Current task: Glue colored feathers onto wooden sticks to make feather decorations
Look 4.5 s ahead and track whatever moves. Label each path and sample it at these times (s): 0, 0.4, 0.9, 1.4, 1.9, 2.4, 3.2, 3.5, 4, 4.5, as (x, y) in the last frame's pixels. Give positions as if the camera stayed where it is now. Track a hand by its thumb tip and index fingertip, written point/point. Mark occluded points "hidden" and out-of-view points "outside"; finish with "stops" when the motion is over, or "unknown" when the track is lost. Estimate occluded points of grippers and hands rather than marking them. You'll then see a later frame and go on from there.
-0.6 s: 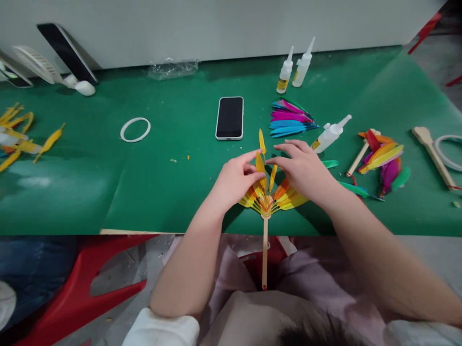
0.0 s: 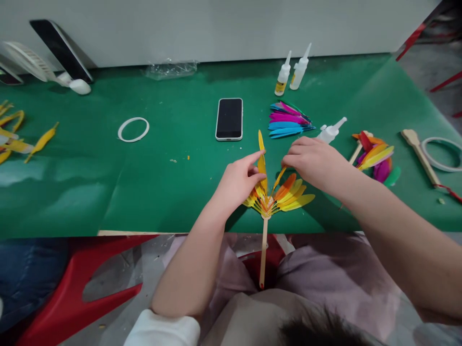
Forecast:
yellow and orange feather fan with wooden handle: (266, 208) (262, 209) (262, 209) (262, 210) (262, 212) (262, 212) (256, 212) (256, 216) (256, 211) (256, 210)
broad golden yellow feather: (279, 177) (283, 177) (286, 160) (282, 173) (280, 175) (267, 177) (251, 175) (247, 181) (236, 177) (242, 175)
golden yellow feather: (263, 174) (265, 173) (264, 175) (266, 175) (268, 176) (264, 180) (258, 187) stops
left hand: (264, 176)/(266, 150) (266, 177)/(269, 151) (264, 178)/(268, 149) (266, 181)/(271, 152) (268, 182)/(272, 154) (262, 179)/(272, 155) (269, 266)/(267, 271) (281, 238)/(290, 255) (263, 233)/(267, 259) (261, 232)/(265, 260)
right hand: (294, 162)/(288, 168) (288, 172)/(283, 174) (287, 154)/(285, 157) (284, 169)/(284, 172) (282, 171)/(281, 175) (269, 175)/(271, 181) (253, 178)/(269, 184) (251, 180)/(267, 186) (244, 177)/(260, 182) (248, 177)/(264, 182)

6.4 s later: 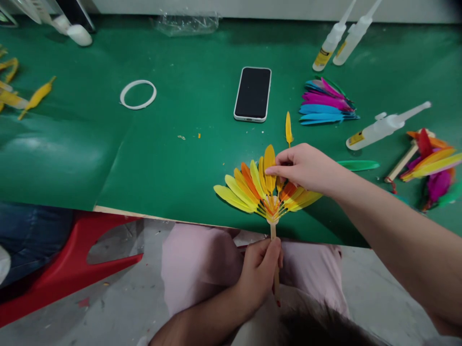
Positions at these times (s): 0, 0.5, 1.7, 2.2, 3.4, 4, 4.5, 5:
golden yellow feather: (281, 183) (281, 183) (281, 183) (281, 183) (281, 183) (281, 183) (281, 183) (279, 168)
right hand: (265, 171)/(282, 178) (266, 172)/(283, 179) (259, 170)/(275, 176) (259, 172)/(278, 180) (262, 172)/(279, 182) (277, 159)/(285, 168) (287, 162)/(293, 161) (281, 181)/(275, 183)

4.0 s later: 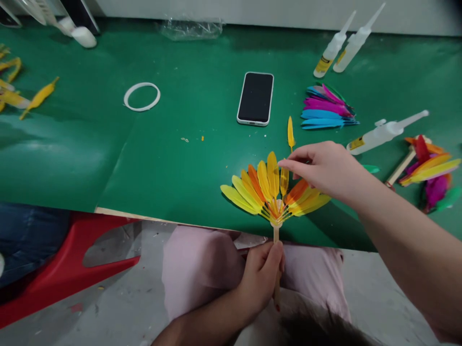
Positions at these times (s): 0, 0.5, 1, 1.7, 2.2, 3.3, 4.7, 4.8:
golden yellow feather: (284, 180) (284, 180) (284, 172) (283, 182) hidden (290, 193) (286, 185) (286, 186)
right hand: (280, 163)/(288, 172) (290, 166)/(296, 164) (284, 184)/(278, 186) (286, 185)/(281, 193) (284, 187)/(284, 193) (292, 190)/(294, 196) (281, 183)/(287, 187) (281, 183)/(288, 187)

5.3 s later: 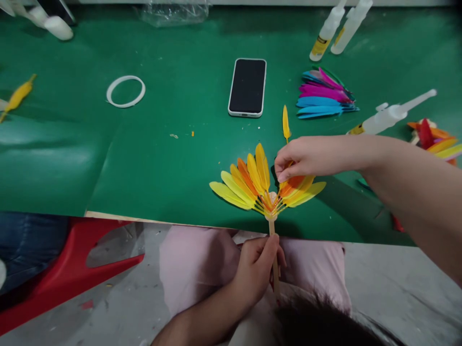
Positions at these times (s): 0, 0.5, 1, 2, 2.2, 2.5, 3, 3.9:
slim yellow feather: (286, 123) (286, 123) (286, 123) (285, 158) (282, 164) (278, 168) (275, 168) (272, 171)
right hand: (280, 180)/(287, 183) (279, 183)/(288, 184) (299, 121)/(299, 125) (281, 153)/(275, 141) (277, 160)/(269, 147) (275, 164)/(266, 152) (271, 163)/(263, 152) (247, 162)/(241, 152)

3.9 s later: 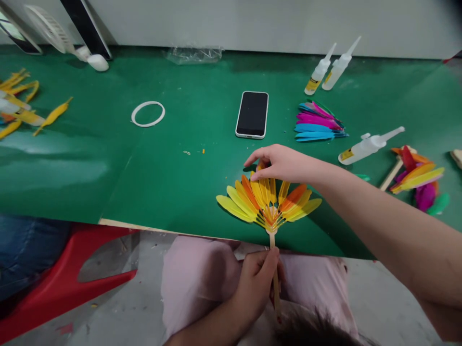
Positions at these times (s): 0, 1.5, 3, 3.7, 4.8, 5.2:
yellow and orange feather fan with wooden handle: (271, 218) (274, 214) (268, 190) stops
broad golden yellow feather: (263, 185) (262, 185) (265, 159) stops
left hand: (277, 245)/(282, 280) (278, 239)/(282, 277) (269, 106)/(247, 89) (261, 116)/(252, 106) (247, 123)/(246, 105) (227, 112)/(223, 104)
right hand: (251, 178)/(246, 169) (259, 173)/(265, 178) (306, 193)/(296, 195) (327, 196)/(316, 198) (314, 196)/(302, 197) (311, 192)/(300, 192)

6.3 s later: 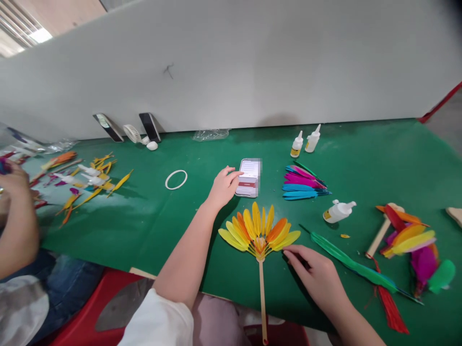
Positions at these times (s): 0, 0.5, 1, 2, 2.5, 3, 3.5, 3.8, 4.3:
left hand: (236, 177)/(242, 173) (244, 171)/(247, 163) (245, 170)/(248, 161) (235, 168)/(245, 164) unknown
right hand: (289, 254)/(283, 251) (287, 253)/(281, 252) (287, 253)/(281, 251) (289, 253)/(283, 253) (288, 255)/(282, 252) (283, 258)/(280, 254) (257, 269)/(255, 260) (277, 265)/(275, 263) unknown

